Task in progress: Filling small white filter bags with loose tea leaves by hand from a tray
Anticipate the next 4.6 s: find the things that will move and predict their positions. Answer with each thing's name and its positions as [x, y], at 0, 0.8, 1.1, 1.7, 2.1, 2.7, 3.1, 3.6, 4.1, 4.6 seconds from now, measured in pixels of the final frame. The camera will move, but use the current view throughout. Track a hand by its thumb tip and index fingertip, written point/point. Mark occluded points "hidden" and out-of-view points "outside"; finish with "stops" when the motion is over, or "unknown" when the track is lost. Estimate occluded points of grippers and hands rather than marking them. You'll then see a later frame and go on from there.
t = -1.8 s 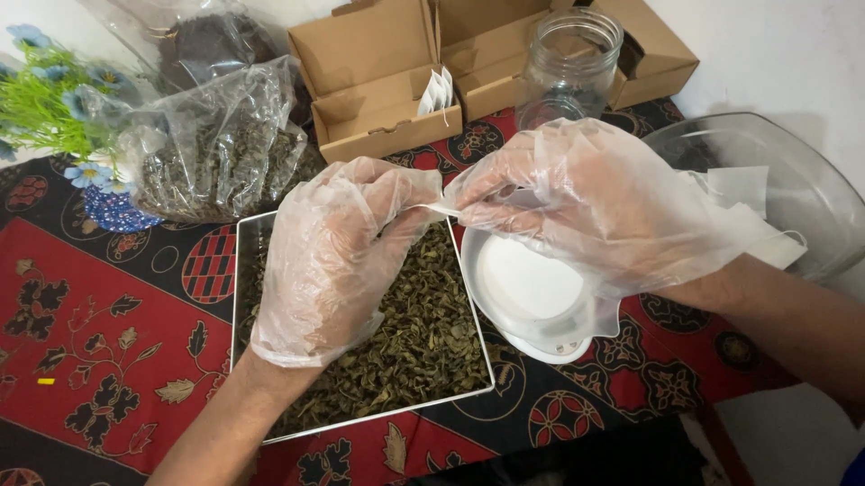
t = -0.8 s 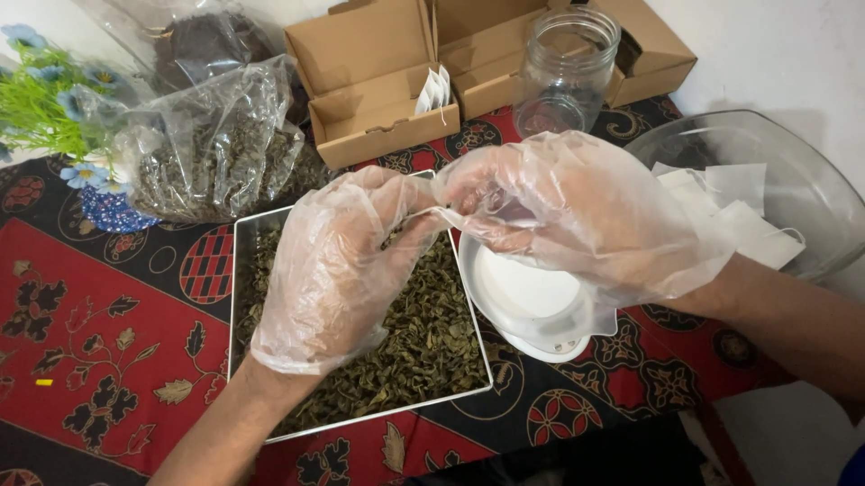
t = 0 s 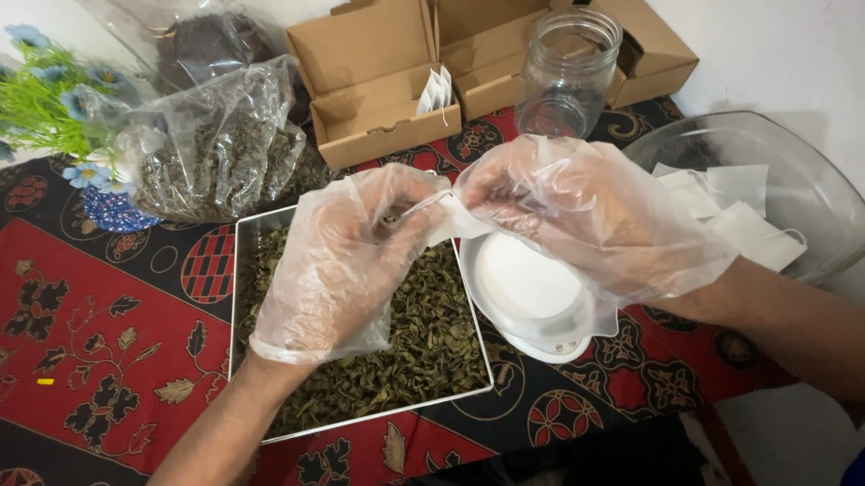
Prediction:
small white drawstring filter bag: [456, 220] [449, 227] [453, 233] [465, 203] [468, 207] [452, 212] [446, 207] [447, 202] [421, 235] [424, 229]
left hand: [439, 205]/[445, 202] [441, 202]/[439, 217] [447, 217]/[439, 229] [464, 224]/[444, 196] [452, 211]/[444, 212] [447, 215]/[448, 210] [446, 219]/[450, 211] [417, 216]/[422, 213] [399, 260]/[383, 260] [396, 263]/[396, 260]
right hand: [484, 210]/[466, 203] [494, 246]/[457, 217] [497, 240]/[463, 218] [496, 222]/[462, 211] [497, 211]/[463, 199] [480, 212]/[458, 187] [481, 213]/[460, 212] [485, 220]/[462, 201] [470, 229]/[444, 231] [481, 211]/[451, 224]

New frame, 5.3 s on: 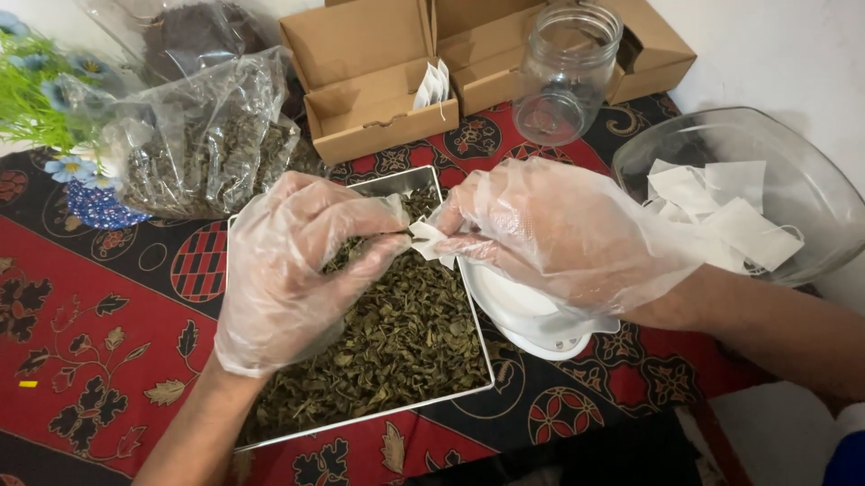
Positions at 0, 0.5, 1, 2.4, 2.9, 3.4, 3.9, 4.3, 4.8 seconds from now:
left hand: [402, 233]/[391, 222] [404, 250]/[414, 240] [404, 253]/[411, 235] [399, 238]/[395, 240] [395, 238]/[395, 239] [395, 241]/[394, 240] [397, 245]/[392, 255] [391, 240]/[388, 243] [392, 290]/[390, 267]
right hand: [453, 246]/[447, 241] [457, 245]/[447, 244] [454, 247]/[443, 247] [453, 226]/[417, 191] [452, 231]/[422, 232] [476, 220]/[430, 225] [475, 248]/[436, 243] [459, 226]/[444, 216] [479, 244]/[447, 233]

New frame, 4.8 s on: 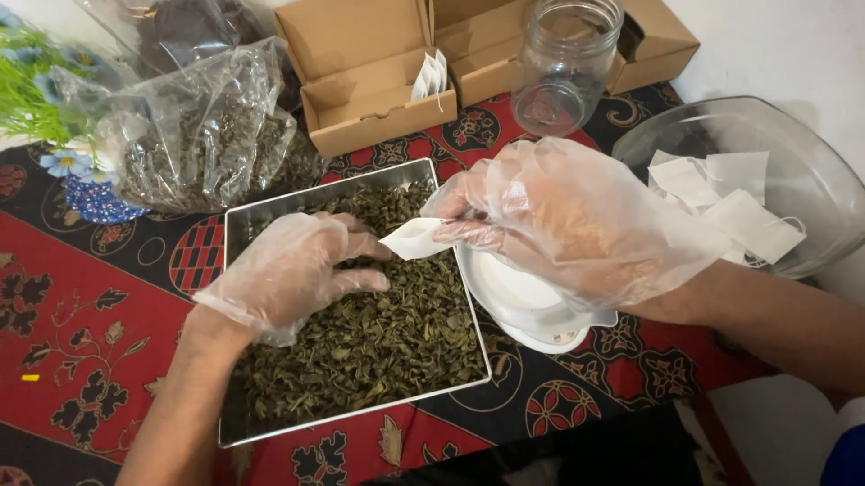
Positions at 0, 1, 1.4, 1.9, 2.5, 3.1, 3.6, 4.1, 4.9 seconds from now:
small white drawstring filter bag: [416, 239] [418, 245] [425, 249] [425, 251] [412, 233] [410, 245] [415, 245] [416, 253] [428, 258]
left hand: [388, 283]/[386, 260] [373, 239]/[379, 230] [400, 253]/[401, 233] [398, 247]/[397, 234] [372, 243]/[382, 246] [363, 285]/[375, 269] [365, 254]/[369, 251] [373, 233]/[374, 231] [403, 259]/[408, 244]
right hand: [473, 237]/[441, 226] [448, 238]/[443, 230] [458, 250]/[444, 247] [451, 244]/[445, 247] [462, 233]/[444, 225] [446, 238]/[443, 231] [444, 239]/[450, 234] [447, 247]/[447, 243] [470, 252]/[468, 242]

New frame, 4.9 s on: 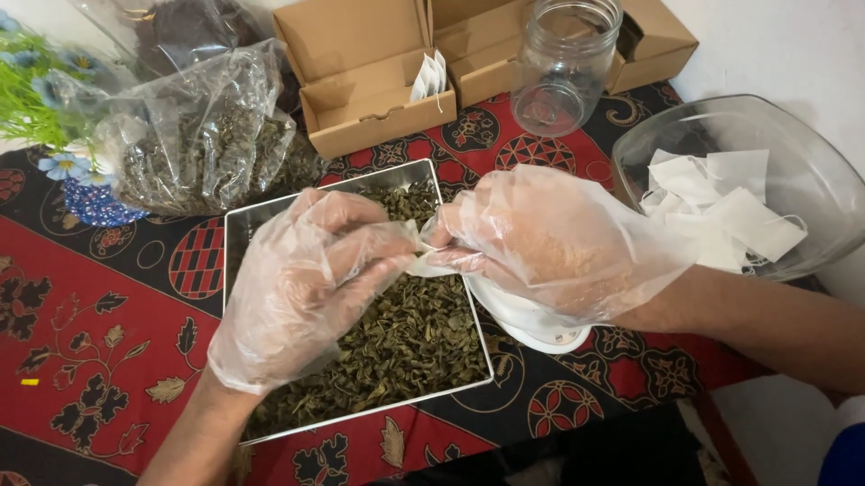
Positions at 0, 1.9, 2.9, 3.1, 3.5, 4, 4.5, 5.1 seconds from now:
small white drawstring filter bag: [428, 259] [409, 260] [405, 260] [404, 261] [402, 257] [405, 247] [413, 252] [408, 256]
left hand: [403, 260]/[408, 246] [386, 241]/[387, 250] [381, 238]/[383, 244] [383, 240]/[382, 250] [382, 240]/[383, 250] [410, 276]/[415, 267] [401, 251]/[396, 248] [400, 247]/[389, 253]
right hand: [471, 252]/[469, 242] [454, 259]/[432, 234] [452, 244]/[413, 235] [465, 256]/[427, 242] [469, 244]/[425, 244] [467, 235]/[443, 234] [470, 235]/[444, 255] [462, 242]/[444, 221]

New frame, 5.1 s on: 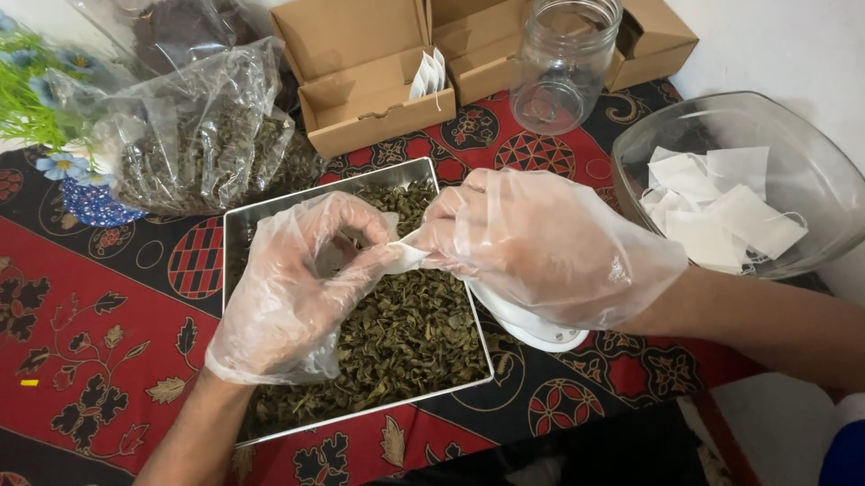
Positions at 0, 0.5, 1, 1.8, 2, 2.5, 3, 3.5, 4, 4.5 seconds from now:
small white drawstring filter bag: [408, 255] [407, 256] [415, 260] [412, 238] [408, 235] [405, 235] [409, 242] [412, 246] [419, 252] [420, 251]
left hand: [400, 246]/[389, 252] [397, 245]/[390, 248] [412, 253]/[399, 257] [390, 244]/[382, 237] [390, 248]/[380, 235] [360, 235]/[373, 235] [373, 255]/[371, 249] [359, 229]/[369, 219] [388, 248]/[387, 243] [396, 269]/[400, 253]
right hand: [463, 240]/[444, 220] [457, 258]/[432, 237] [458, 267]/[456, 243] [435, 243]/[421, 211] [445, 229]/[439, 224] [447, 225]/[436, 220] [446, 233]/[451, 234] [445, 241]/[455, 242] [448, 248]/[442, 245] [452, 247]/[447, 240]

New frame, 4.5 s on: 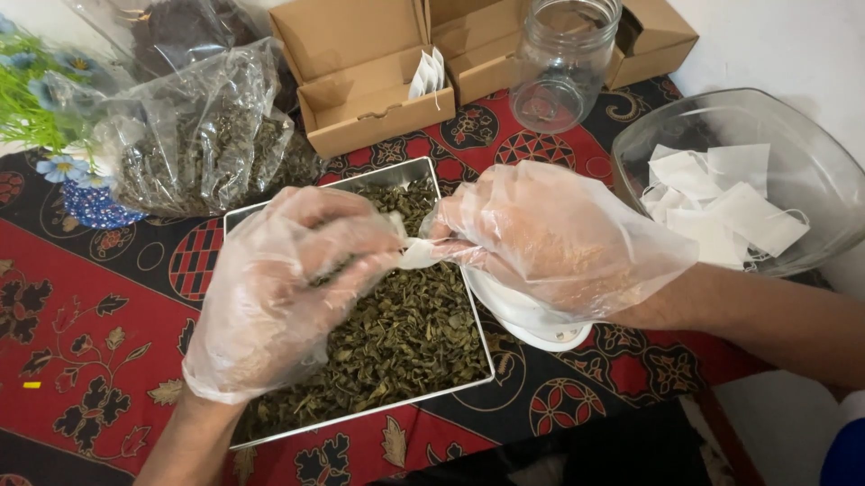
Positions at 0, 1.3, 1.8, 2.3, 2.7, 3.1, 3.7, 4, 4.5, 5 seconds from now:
small white drawstring filter bag: [419, 252] [406, 247] [407, 251] [410, 252] [417, 254] [420, 256] [401, 253] [404, 250] [406, 257] [402, 269]
left hand: [394, 271]/[398, 254] [373, 277]/[373, 273] [387, 300]/[382, 284] [363, 266]/[373, 263] [382, 258]/[380, 237] [390, 254]/[389, 244] [378, 275]/[376, 227] [381, 257]/[385, 241] [380, 253]/[380, 245] [388, 265]/[393, 255]
right hand: [451, 248]/[446, 240] [456, 245]/[452, 252] [455, 248]/[460, 256] [450, 247]/[460, 258] [466, 259]/[483, 253] [453, 250]/[444, 251] [455, 250]/[437, 245] [435, 238]/[417, 205] [451, 211]/[384, 203] [463, 233]/[409, 244]

